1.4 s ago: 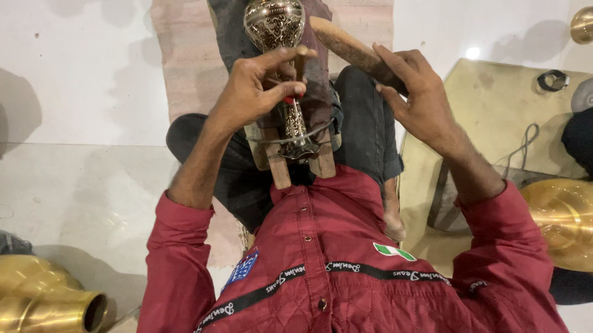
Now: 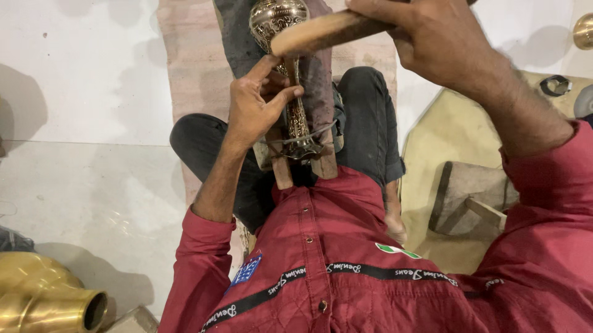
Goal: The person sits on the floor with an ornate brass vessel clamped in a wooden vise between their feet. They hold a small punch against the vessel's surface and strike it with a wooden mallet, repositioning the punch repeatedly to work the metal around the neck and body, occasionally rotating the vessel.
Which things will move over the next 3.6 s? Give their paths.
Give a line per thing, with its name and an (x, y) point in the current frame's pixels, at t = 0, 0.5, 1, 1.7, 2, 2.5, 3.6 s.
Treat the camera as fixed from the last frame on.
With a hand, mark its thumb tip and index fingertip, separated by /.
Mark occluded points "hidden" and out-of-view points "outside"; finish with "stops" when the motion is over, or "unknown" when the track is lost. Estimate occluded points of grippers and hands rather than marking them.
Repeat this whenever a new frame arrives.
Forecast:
wooden mallet stick: (357, 25) (354, 17) (362, 9) (369, 11) (359, 30) (354, 23) hidden
small metal punch: (291, 71) (291, 69) (293, 68) (293, 68) (293, 72) (292, 69) (261, 105)
left hand: (300, 91)/(291, 55) (300, 90)/(293, 57) (300, 90)/(290, 52) (300, 91)/(292, 54) (300, 90)/(288, 55) (300, 91)/(291, 54) (280, 107)/(252, 93)

